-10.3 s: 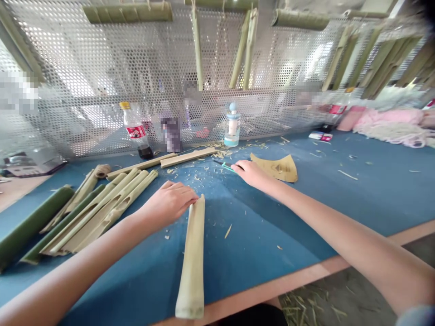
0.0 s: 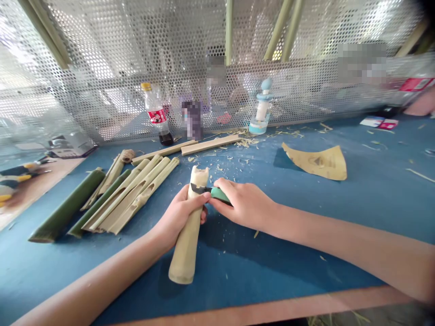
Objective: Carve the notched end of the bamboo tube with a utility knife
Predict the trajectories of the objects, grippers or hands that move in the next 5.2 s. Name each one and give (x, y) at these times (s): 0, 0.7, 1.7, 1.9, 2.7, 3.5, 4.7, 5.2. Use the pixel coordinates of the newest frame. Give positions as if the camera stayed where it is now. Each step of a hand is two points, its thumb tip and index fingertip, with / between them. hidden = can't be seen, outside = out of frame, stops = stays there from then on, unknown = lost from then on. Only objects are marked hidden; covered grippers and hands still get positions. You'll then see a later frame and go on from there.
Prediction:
pale bamboo tube with notched end: (189, 226) (194, 231) (196, 242) (197, 242) (194, 240) (195, 242) stops
teal and black utility knife: (216, 193) (210, 193) (221, 201) (221, 200) (221, 192) (222, 198) (222, 196) (224, 194)
left hand: (212, 192)/(204, 195) (208, 193)/(203, 200) (209, 204)/(207, 208) (210, 203)/(208, 207) (208, 199)/(205, 208) (212, 203)/(207, 210) stops
right hand: (211, 201)/(218, 193) (203, 195)/(211, 187) (215, 207)/(224, 205) (216, 208)/(224, 205) (210, 201)/(221, 189) (214, 204)/(225, 200) (213, 204)/(225, 197) (215, 201)/(226, 193)

